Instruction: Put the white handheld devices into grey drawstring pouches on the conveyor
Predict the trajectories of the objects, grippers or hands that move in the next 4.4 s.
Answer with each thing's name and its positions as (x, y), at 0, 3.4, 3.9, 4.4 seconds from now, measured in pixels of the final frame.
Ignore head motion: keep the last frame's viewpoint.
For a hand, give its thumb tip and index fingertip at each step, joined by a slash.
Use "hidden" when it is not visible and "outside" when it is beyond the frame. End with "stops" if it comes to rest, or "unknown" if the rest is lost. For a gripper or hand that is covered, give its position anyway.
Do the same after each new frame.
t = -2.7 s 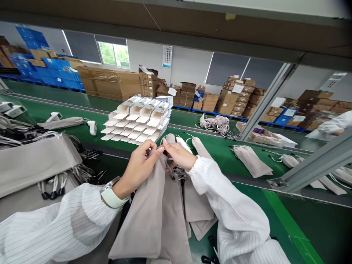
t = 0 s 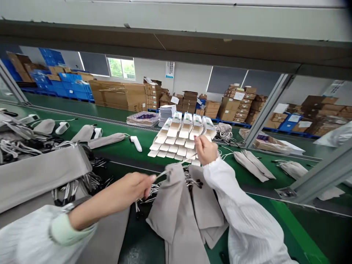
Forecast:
white handheld device: (136, 143) (184, 135) (188, 136) hidden
grey drawstring pouch: (186, 238) hidden hidden (164, 181)
right hand: (194, 139)/(192, 146) (183, 134)/(191, 124) (191, 133)/(192, 128) (195, 138)/(193, 140)

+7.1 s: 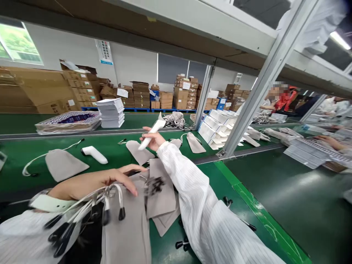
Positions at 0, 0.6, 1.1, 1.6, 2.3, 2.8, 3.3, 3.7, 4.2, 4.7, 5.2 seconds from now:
white handheld device: (152, 133) (154, 134) (156, 136) (152, 135) (131, 154) hidden hidden hidden hidden hidden hidden
grey drawstring pouch: hidden hidden (132, 212) (119, 220) (115, 233) (125, 214) (135, 153) (176, 145) (181, 143) stops
white handheld device: (95, 154) (95, 154) (95, 154) (95, 154) (95, 154) (95, 154) (95, 154) (95, 154) (164, 137) (152, 128) (142, 138)
grey drawstring pouch: (161, 189) (161, 189) (161, 189) (161, 189) (161, 189) (161, 189) (161, 189) (161, 189) (160, 200) (159, 207) (145, 200)
right hand: (143, 136)/(142, 127) (147, 134)/(146, 126) (147, 134)/(152, 129) (151, 124)/(153, 125) (135, 137)/(144, 130) (132, 143)/(130, 146) (130, 147)/(137, 127) (174, 140)/(176, 132) (168, 143)/(167, 134) (155, 124)/(163, 113) (145, 129)/(150, 125)

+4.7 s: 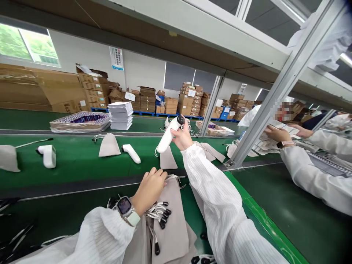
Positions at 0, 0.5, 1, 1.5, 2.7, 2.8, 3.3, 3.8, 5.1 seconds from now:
white handheld device: (170, 134) (155, 145) (144, 150) hidden hidden hidden hidden hidden hidden
grey drawstring pouch: (172, 219) (159, 213) (139, 208) (159, 194) (199, 155) stops
white handheld device: (131, 153) (131, 153) (131, 153) (131, 153) (154, 148) (154, 146) (146, 150) hidden hidden
grey drawstring pouch: hidden hidden (166, 227) (166, 227) (154, 220) (157, 214) (144, 199) (161, 192) (200, 157)
white handheld device: (47, 155) (47, 155) (47, 155) (47, 155) (47, 155) (47, 155) (47, 155) (47, 155) (160, 142)
grey drawstring pouch: hidden hidden hidden hidden hidden hidden (159, 235) (159, 235) (158, 211)
left hand: (166, 181)/(164, 182) (161, 163)/(155, 169) (145, 149)/(142, 153) (146, 146)/(145, 159) (152, 177)/(145, 183) (154, 171)/(145, 177) (149, 156)/(143, 160) (152, 158)/(149, 171) (154, 179)/(143, 180)
right hand: (169, 130)/(177, 119) (162, 134)/(165, 130) (154, 145)/(149, 158) (141, 189)/(133, 179) (156, 142)/(162, 132) (156, 140)/(162, 130) (158, 134)/(151, 145) (175, 132)/(171, 137) (161, 142)/(161, 140)

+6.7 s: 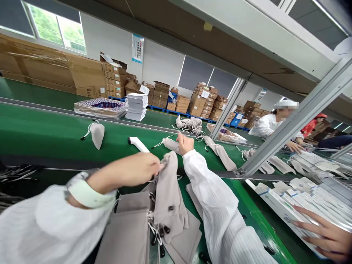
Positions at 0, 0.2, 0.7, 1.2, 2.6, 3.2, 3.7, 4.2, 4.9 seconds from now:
grey drawstring pouch: (167, 191) (170, 184) (202, 136) (209, 157) (209, 157) hidden hidden hidden hidden
white handheld device: (139, 144) (139, 144) (139, 144) (159, 149) (145, 150) (184, 142) (187, 143) hidden (203, 151)
grey drawstring pouch: hidden hidden (169, 199) (170, 215) (174, 224) (173, 204) (167, 210) (169, 215) (169, 215)
left hand: (160, 161)/(151, 171) (160, 139)/(161, 149) (155, 181)/(159, 173) (165, 181)/(153, 184) (160, 193)/(161, 192) (176, 165)/(168, 169) (180, 170)/(167, 172) (180, 161)/(172, 171) (178, 164)/(173, 173)
right hand: (179, 132)/(175, 141) (175, 131)/(168, 143) (196, 138)/(205, 130) (165, 149)/(165, 142) (163, 140)/(172, 133) (194, 120)/(194, 123) (197, 119)/(194, 123) (195, 122)/(194, 127) (190, 123)/(189, 129)

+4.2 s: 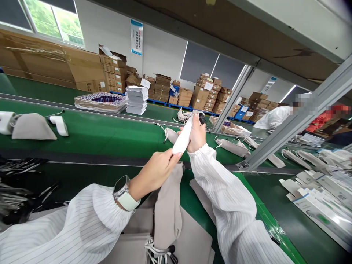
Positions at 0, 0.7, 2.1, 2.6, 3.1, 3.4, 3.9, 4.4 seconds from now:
grey drawstring pouch: (168, 205) (168, 205) (168, 205) (168, 205) (168, 205) (168, 205) (168, 205) (172, 196)
left hand: (181, 154)/(173, 164) (178, 157)/(173, 167) (179, 156)/(177, 162) (169, 150)/(172, 169) (179, 155)/(174, 168) (185, 157)/(172, 169) (179, 149)/(165, 162) (179, 154)/(172, 163)
right hand: (196, 113)/(195, 119) (191, 115)/(190, 121) (190, 115)/(190, 122) (184, 119)/(185, 124) (187, 116)/(188, 122) (186, 117)/(187, 122) (186, 117)/(187, 123) (193, 113)/(193, 118)

